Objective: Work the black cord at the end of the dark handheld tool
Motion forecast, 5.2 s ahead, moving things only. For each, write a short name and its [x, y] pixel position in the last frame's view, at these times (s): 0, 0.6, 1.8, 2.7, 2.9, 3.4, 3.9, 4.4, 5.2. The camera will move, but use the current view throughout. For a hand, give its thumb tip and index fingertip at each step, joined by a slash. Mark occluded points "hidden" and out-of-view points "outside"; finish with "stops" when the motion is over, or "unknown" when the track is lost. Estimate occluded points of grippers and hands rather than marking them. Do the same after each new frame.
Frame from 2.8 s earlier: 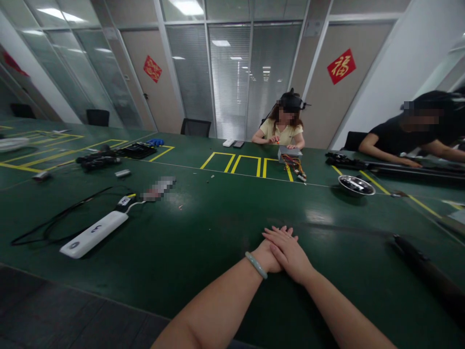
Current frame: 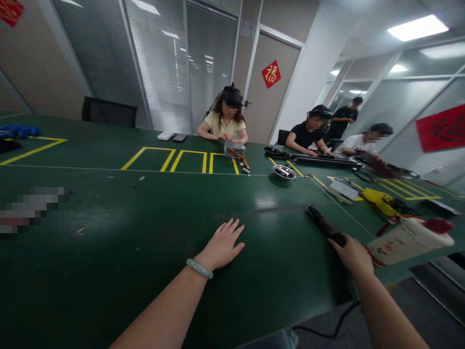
dark electric screwdriver with black cord: [331, 232] [314, 229] [223, 226] [224, 226] [224, 226] [226, 225] [226, 224] [225, 225] [222, 235]
right hand: [331, 238]/[340, 235] [314, 234]/[318, 230] [268, 239]/[274, 235] [265, 243]/[268, 243] [265, 242]/[268, 244] [265, 242]/[270, 244] [265, 242]/[270, 245] [265, 242]/[269, 245] [290, 277]/[285, 267]

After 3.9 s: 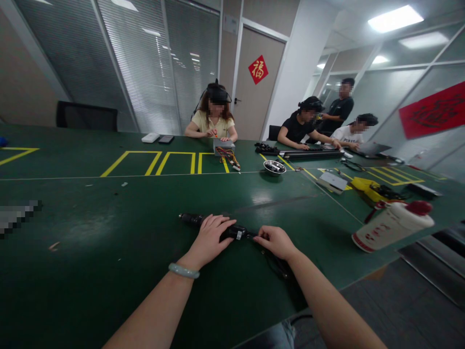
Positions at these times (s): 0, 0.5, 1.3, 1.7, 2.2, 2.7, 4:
dark electric screwdriver with black cord: [213, 225] [213, 226] [208, 236] [204, 239] stops
left hand: [232, 238]/[236, 221] [232, 238]/[236, 221] [231, 245]/[234, 228] [229, 250]/[231, 230] [243, 240]/[248, 229] stops
right hand: [256, 239]/[261, 241] [255, 239]/[260, 241] [280, 272]/[275, 262] [260, 266]/[263, 267] [250, 240]/[251, 239] [250, 237]/[248, 233] [250, 236]/[249, 234]

